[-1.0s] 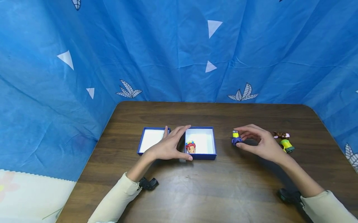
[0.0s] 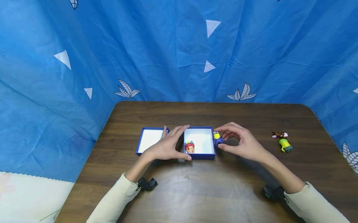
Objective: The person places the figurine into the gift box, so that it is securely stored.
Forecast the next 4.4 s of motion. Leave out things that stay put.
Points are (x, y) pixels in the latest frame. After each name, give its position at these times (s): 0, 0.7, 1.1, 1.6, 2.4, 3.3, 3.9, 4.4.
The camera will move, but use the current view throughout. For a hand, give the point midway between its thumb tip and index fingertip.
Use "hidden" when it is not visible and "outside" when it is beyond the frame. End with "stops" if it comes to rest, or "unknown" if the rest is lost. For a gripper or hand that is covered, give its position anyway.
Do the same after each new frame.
yellow and blue minion figurine: (218, 139) (206, 142) (202, 144) (200, 146) (199, 148) stops
right hand: (218, 139) (206, 144) (202, 146) (200, 148) (200, 150) (199, 149) (204, 141) (218, 139)

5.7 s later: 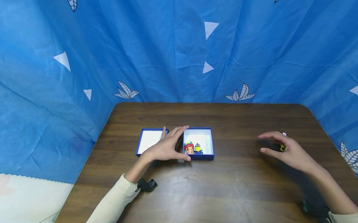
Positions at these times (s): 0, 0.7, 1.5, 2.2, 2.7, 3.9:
yellow and green minion figurine: (282, 147) (282, 147) (283, 146) (281, 145) (281, 144) (280, 138)
right hand: (262, 145) (277, 144) (282, 147) (282, 147) (281, 146) (281, 139)

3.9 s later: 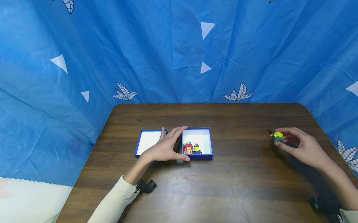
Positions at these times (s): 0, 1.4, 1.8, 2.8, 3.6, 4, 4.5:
yellow and green minion figurine: (278, 137) (277, 139) (277, 140) (272, 137) (263, 138) (257, 139) (251, 139)
right hand: (279, 138) (277, 141) (278, 143) (274, 140) (264, 140) (258, 141) (251, 140)

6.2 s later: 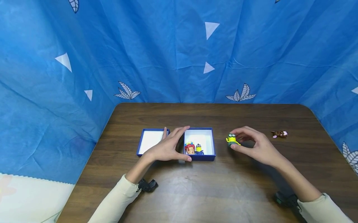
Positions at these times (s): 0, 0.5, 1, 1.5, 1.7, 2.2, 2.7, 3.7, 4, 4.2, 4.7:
yellow and green minion figurine: (232, 139) (222, 139) (212, 140) (207, 141) (206, 141) (205, 143) (205, 146) (205, 149) stops
right hand: (232, 141) (221, 140) (211, 141) (206, 142) (205, 142) (205, 145) (205, 148) (205, 150) (205, 151) (205, 150) (209, 137)

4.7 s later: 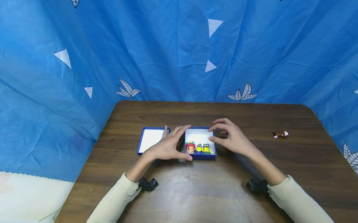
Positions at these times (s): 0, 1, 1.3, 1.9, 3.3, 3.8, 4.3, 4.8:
right hand: (210, 136) (230, 135) (240, 135) (257, 132) (281, 135) (281, 136) (280, 135) (278, 133)

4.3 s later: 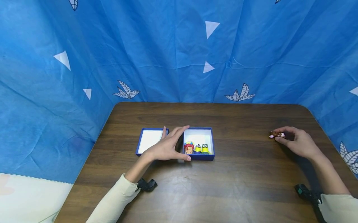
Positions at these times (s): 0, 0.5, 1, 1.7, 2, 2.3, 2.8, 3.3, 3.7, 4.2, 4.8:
brown and pink animal figurine: (277, 134) (275, 133) (275, 131) (274, 127) (272, 126) (276, 127) (274, 128) (273, 127) (272, 128) (271, 128) (267, 128)
right hand: (277, 135) (275, 133) (275, 134) (277, 130) (276, 126) (274, 126) (273, 129) (272, 129) (274, 130) (273, 130) (269, 131)

